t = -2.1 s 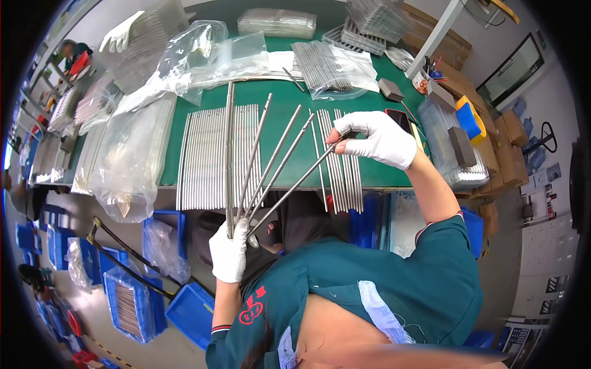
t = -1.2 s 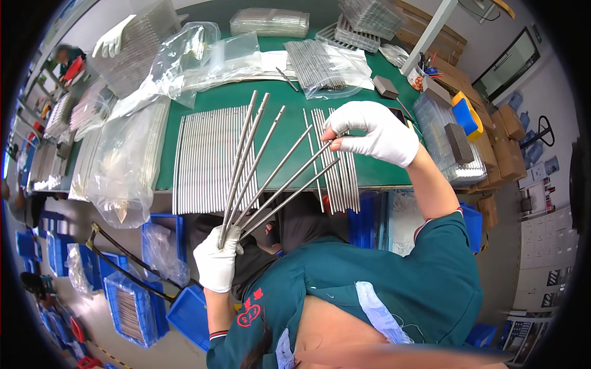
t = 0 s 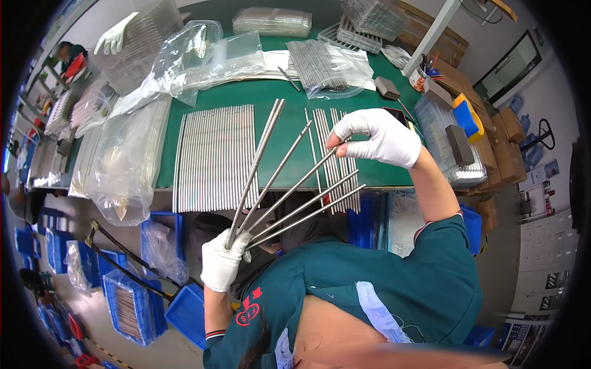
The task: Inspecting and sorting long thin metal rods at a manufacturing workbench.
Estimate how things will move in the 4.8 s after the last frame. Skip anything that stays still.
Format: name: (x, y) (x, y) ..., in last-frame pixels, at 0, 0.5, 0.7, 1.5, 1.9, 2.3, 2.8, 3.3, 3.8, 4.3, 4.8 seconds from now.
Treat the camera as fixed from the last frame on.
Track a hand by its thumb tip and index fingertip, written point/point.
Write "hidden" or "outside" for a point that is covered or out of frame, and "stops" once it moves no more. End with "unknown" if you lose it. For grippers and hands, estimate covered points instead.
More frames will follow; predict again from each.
bunch of thin metal rods: (282, 189) (295, 192) (296, 193) (313, 209) (316, 215) (316, 214) (313, 209) (276, 175) (312, 112) (310, 149) (282, 165)
left hand: (246, 234)/(247, 237) (254, 240)/(255, 238) (256, 239)/(257, 241) (268, 246)/(268, 252) (272, 250)/(269, 261) (270, 249)/(267, 260) (270, 244)/(269, 255) (290, 187)/(302, 195) (295, 190)/(306, 184) (306, 194)/(320, 192) (268, 217)/(263, 204)
right hand: (338, 154)/(332, 142) (337, 137)/(331, 126) (335, 142)/(330, 132) (331, 127)/(322, 119) (339, 147)/(333, 138) (342, 137)/(338, 124) (351, 103)/(346, 95) (310, 167)/(286, 154) (286, 113)/(299, 123) (294, 115)/(309, 139) (320, 137)/(312, 137)

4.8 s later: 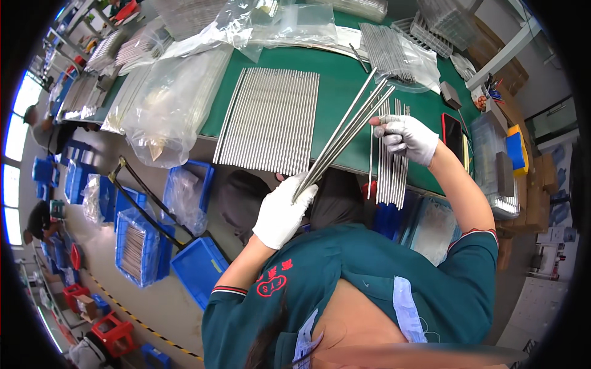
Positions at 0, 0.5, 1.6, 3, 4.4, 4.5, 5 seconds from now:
bunch of thin metal rods: (340, 140) (252, 144) (263, 154) (306, 156) (324, 167) (324, 167) (329, 173)
left hand: (313, 189)/(311, 175) (252, 206)/(260, 203) (249, 203)/(252, 201) (275, 205)/(278, 209) (278, 209)/(283, 217) stops
right hand: (382, 123)/(372, 122) (308, 94)/(304, 105) (349, 103)/(342, 101) (393, 166)/(388, 153) (386, 143)/(379, 131) stops

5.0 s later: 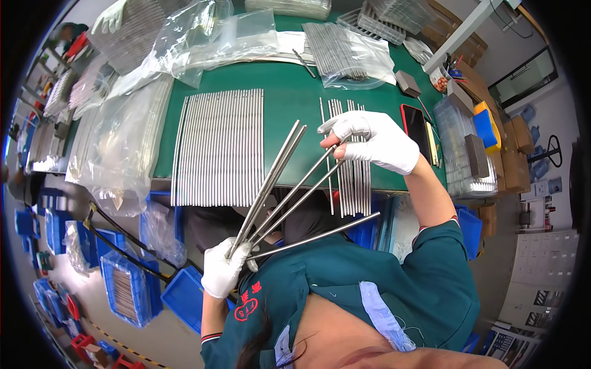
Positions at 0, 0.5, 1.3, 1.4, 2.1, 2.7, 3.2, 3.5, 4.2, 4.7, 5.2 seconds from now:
bunch of thin metal rods: (286, 198) (298, 204) (300, 208) (300, 208) (299, 206) (304, 209) (306, 217) (316, 234) (318, 146) (309, 160) (317, 165)
left hand: (245, 243)/(252, 248) (251, 246)/(259, 252) (254, 247)/(263, 256) (254, 247)/(263, 256) (255, 245)/(264, 253) (259, 246)/(268, 254) (270, 254)/(267, 256) (284, 252)/(274, 235) (327, 172)/(330, 174) (325, 185)/(329, 189) (322, 213)/(322, 206)
right hand: (339, 157)/(331, 144) (332, 139)/(324, 130) (340, 157)/(332, 145) (340, 159)/(332, 145) (337, 155)/(331, 144) (334, 143)/(324, 133) (365, 98)/(349, 106) (342, 218)/(331, 233) (306, 124)/(298, 128) (300, 154)/(301, 149) (299, 153)/(302, 147)

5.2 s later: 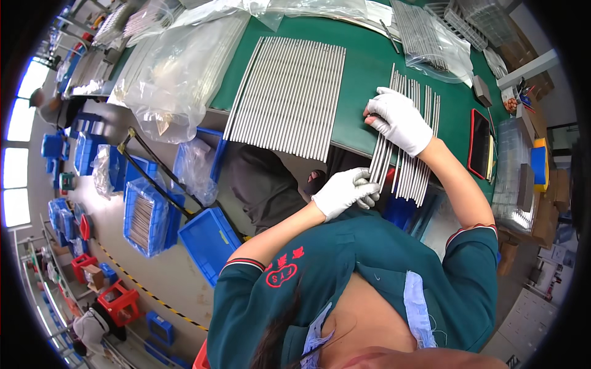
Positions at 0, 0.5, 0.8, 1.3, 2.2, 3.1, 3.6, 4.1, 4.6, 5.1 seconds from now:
thin metal rod: hidden (289, 93) (290, 94) (285, 103) (282, 111) (351, 115) (359, 118) (359, 118) (332, 122) (335, 120)
left hand: (375, 188)/(375, 182) (272, 145)/(268, 155) (270, 145)/(265, 157) (267, 162)/(270, 169) (296, 166)/(305, 167) (326, 164)/(335, 168) (330, 164)/(339, 169) (333, 162)/(340, 168) (309, 178)/(318, 178) (317, 171)/(325, 177)
right hand: (370, 122)/(373, 117) (368, 129)/(370, 120) (368, 132)/(370, 122) (346, 119)/(348, 119) (292, 155)/(295, 158) (327, 137)/(331, 139) (335, 140)/(340, 141) (341, 145)/(345, 144) (393, 53)/(376, 52) (363, 111)/(354, 113)

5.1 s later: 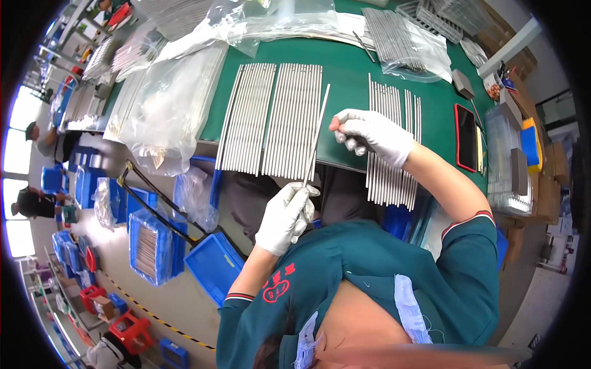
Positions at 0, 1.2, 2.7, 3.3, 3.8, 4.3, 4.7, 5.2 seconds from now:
thin metal rod: (316, 138) (317, 142) (308, 154) (145, 207) (134, 145) hidden hidden hidden
left hand: (304, 189)/(313, 194) (305, 192)/(313, 196) (246, 212)/(262, 216) (148, 258)/(160, 254) (145, 157)/(148, 153) (186, 135)/(186, 131) (182, 115)/(177, 112) (173, 107)/(164, 99)
right hand: (340, 126)/(333, 129) (325, 135)/(322, 139) (350, 117)/(345, 119) (430, 90)/(417, 81) (450, 95)/(438, 82) (452, 95)/(440, 81) (447, 100)/(437, 89) (450, 107)/(443, 98)

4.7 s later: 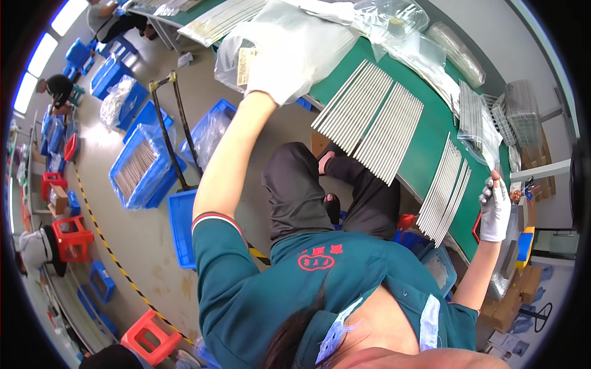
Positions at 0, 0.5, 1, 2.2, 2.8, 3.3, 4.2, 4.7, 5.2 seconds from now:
thin metal rod: hidden hidden hidden hidden (171, 104) (413, 173) (396, 179) (404, 180) (411, 181)
large clear plastic bag of rods: (282, 54) (268, 56) (277, 55) (251, 51) (277, 44) stops
left hand: (293, 60)/(285, 55) (263, 49)/(257, 37) (270, 33)/(271, 32) (227, 42)/(223, 41) (150, 142)/(158, 146) (395, 193)/(397, 205) (379, 200)/(381, 207) (379, 202)/(382, 208) (380, 205)/(385, 220)
right hand: (495, 181)/(491, 170) (492, 187)/(488, 178) (488, 188)/(485, 179) (478, 183)/(472, 176) (479, 192)/(476, 187) (471, 207)/(461, 203) (456, 190)/(450, 187) (434, 163)/(432, 160) (439, 160)/(432, 160)

